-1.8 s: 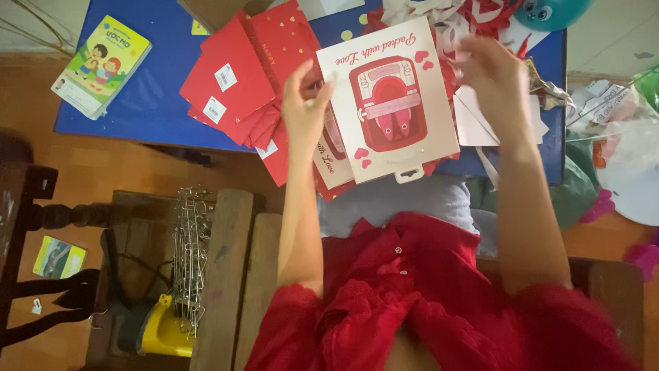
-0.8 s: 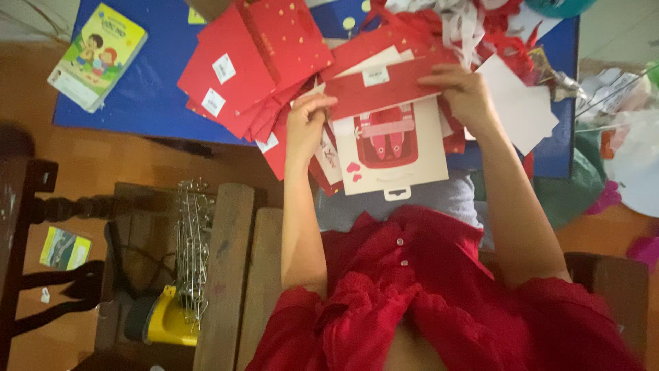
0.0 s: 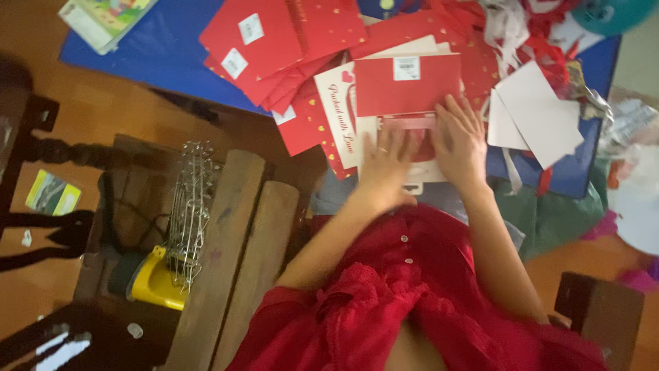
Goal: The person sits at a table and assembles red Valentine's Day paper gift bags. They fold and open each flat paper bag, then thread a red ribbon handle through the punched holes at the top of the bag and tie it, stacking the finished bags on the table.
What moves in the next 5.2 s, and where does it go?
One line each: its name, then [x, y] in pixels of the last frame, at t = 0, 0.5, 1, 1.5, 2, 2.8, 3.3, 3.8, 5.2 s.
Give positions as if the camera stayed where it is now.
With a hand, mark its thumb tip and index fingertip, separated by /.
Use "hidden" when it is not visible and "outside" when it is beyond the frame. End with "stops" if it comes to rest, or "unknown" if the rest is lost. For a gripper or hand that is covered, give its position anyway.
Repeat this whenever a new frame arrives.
cream Packed with Love gift bag: [408, 111] [402, 105] [401, 115] [380, 40] [289, 24] stops
cream gift bag with white handle: [443, 48] [443, 48] [443, 48] [443, 48] [443, 48] [443, 48] [436, 124] [412, 91] [485, 193]
cream gift bag with red handle: [338, 108] [338, 108] [338, 108] [338, 108] [338, 108] [407, 104] [406, 124] [429, 92] [487, 192]
left hand: [408, 198]/[408, 134] [410, 150]/[417, 141] [441, 152]/[450, 127] [382, 153]/[386, 133] [350, 140]/[342, 115] [413, 153]/[410, 125] [403, 155]/[404, 146] [350, 140]/[351, 131] [415, 245]/[433, 220]
right hand: [435, 129]/[440, 106] [486, 147]/[491, 125] [395, 181]/[446, 149] [419, 92]/[406, 90] [367, 96]/[357, 74] [461, 154]/[466, 132] [467, 160]/[473, 137] [463, 163]/[469, 139] [508, 198]/[483, 146]

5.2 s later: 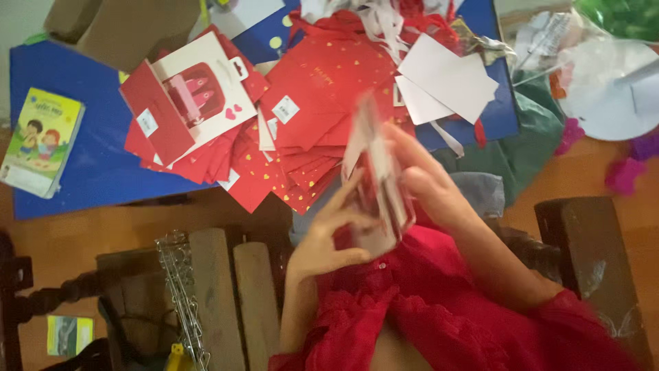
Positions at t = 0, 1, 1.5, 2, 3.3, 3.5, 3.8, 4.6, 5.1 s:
cream gift bag with white handle: [369, 185] [349, 154] [332, 156] [322, 138] [343, 95] [350, 94] [328, 90] [343, 134] [336, 105]
cream gift bag with red handle: [381, 180] [342, 171] [371, 159] [293, 112] [306, 229] stops
white cardboard insert: [448, 78] [448, 78] [448, 78] [448, 78] [448, 78] [448, 78] [448, 78] [456, 68] [469, 59]
left hand: [368, 246]/[373, 217] [369, 180]/[338, 138] [335, 187]/[298, 143] [323, 158]/[269, 154] [290, 73]/[286, 54] [287, 84]/[278, 66] [267, 94]/[270, 87] [276, 117]/[281, 116] [299, 136]/[265, 100]
right hand: [417, 172]/[389, 132] [369, 207]/[366, 137] [411, 167]/[418, 117] [378, 100]/[354, 101] [345, 143]/[330, 131] [439, 97]/[433, 86] [463, 101]/[477, 80] [460, 84]/[487, 50] [502, 71]/[503, 55]

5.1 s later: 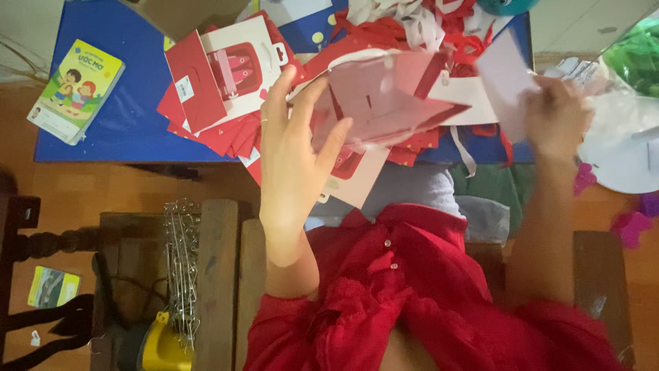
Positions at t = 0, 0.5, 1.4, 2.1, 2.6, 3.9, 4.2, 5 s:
cream gift bag with white handle: [381, 98] [376, 91] [402, 85] [405, 96] [349, 91] [375, 138] [371, 134] [283, 73]
white cardboard insert: [509, 82] hidden [372, 132] hidden hidden hidden hidden hidden
left hand: [344, 118]/[322, 77] [344, 123]/[322, 86] [359, 155]/[324, 78] [328, 149]/[313, 82] [303, 119]/[276, 59] [327, 127]/[325, 116] [285, 119]/[296, 112] [243, 102]/[248, 93]
right hand: [537, 100]/[541, 85] [441, 109]/[436, 100] [387, 84]/[387, 81] [345, 122]/[343, 108] [369, 123]/[346, 98] [420, 129]/[407, 107] [425, 114]/[408, 108] [366, 129]/[361, 103]

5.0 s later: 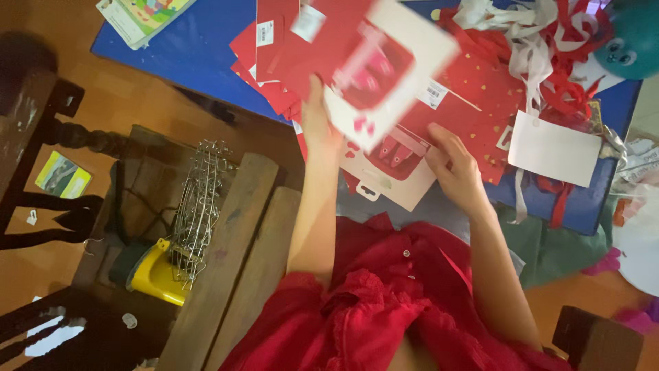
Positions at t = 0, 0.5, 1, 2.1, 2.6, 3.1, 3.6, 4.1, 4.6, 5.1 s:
cream gift bag with white handle: [366, 64] [323, 40] stops
cream gift bag with red handle: [402, 144] [410, 142] [406, 143] [410, 140] [444, 163] [472, 235] [455, 239] [454, 229] [429, 256] [442, 222]
white cardboard insert: [554, 149] [554, 149] [554, 149] [554, 149] [554, 149] [554, 149] [554, 149] [630, 186] [570, 239] [461, 226]
left hand: [315, 78]/[322, 70] [370, 113]/[357, 89] [376, 208]/[391, 150] [408, 179]/[416, 173] [450, 212]/[475, 199] [448, 182]/[447, 173] [423, 203]/[431, 202] [415, 199]/[428, 196] [419, 195]/[447, 163] [401, 209]/[409, 196]
right hand: [429, 153]/[435, 125] [427, 163]/[424, 139] [413, 176]/[418, 147] [408, 230]/[408, 217] [408, 221]/[410, 214] [535, 312]/[531, 300] [557, 208]/[549, 187] [620, 224]/[604, 223] [505, 241]/[580, 244] [493, 241]/[502, 215]

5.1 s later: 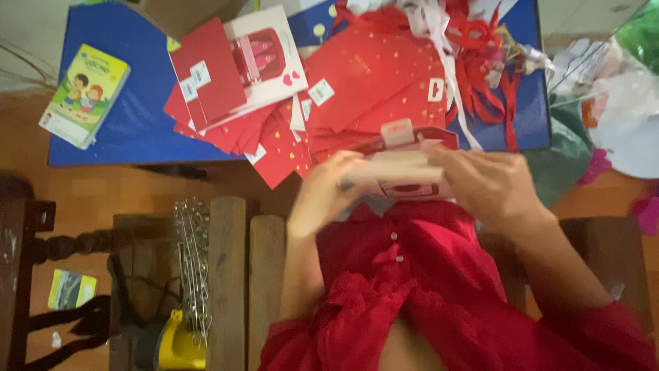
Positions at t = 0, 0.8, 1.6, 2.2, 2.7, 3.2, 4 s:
cream gift bag with red handle: [396, 175] [407, 175] [424, 202] [389, 190] [417, 211] [442, 205] [425, 202]
white cardboard insert: [396, 167] [407, 196] hidden hidden hidden hidden hidden
left hand: [360, 180]/[363, 166] [372, 184]/[371, 167] [394, 194]/[411, 159] [350, 186]/[368, 163] [358, 195]/[377, 176] [381, 194]/[400, 170] [357, 197]/[373, 183]
right hand: [445, 172]/[438, 144] [460, 179]/[441, 165] [450, 186]/[443, 170] [389, 220]/[393, 205] [409, 249]/[403, 240] [401, 207]/[398, 201] [393, 219]/[395, 212]

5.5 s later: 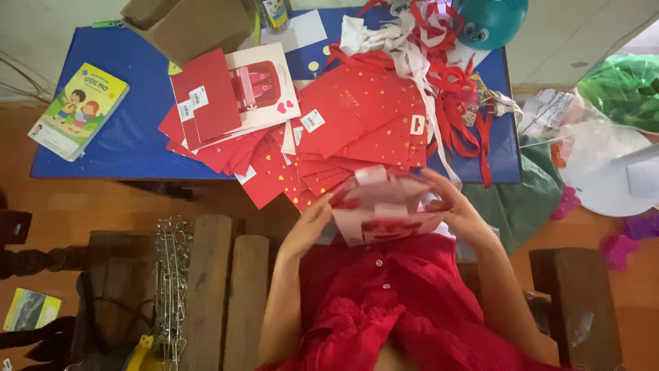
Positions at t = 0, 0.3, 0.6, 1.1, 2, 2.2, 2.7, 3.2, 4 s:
cream gift bag with red handle: [386, 206] [383, 215] [409, 233] [378, 210] [244, 87] stops
red gift bag with gold hearts: [351, 100] [351, 100] [351, 100] [351, 100] [351, 100] [351, 100] [354, 102] [357, 151] [356, 149]
left hand: [333, 206]/[347, 193] [355, 219]/[361, 205] [347, 232]/[354, 216] [289, 193]/[320, 170] [240, 119]/[220, 112] [292, 125]/[259, 120] [358, 131]/[347, 119] [338, 191]/[339, 181] [399, 182]/[390, 155]
right hand: [433, 220]/[428, 177] [423, 225]/[414, 216] [442, 247]/[429, 214] [414, 223]/[412, 194] [436, 183]/[429, 162] [428, 183]/[422, 167] [413, 195]/[403, 180] [435, 176]/[425, 163] [419, 188]/[417, 171]

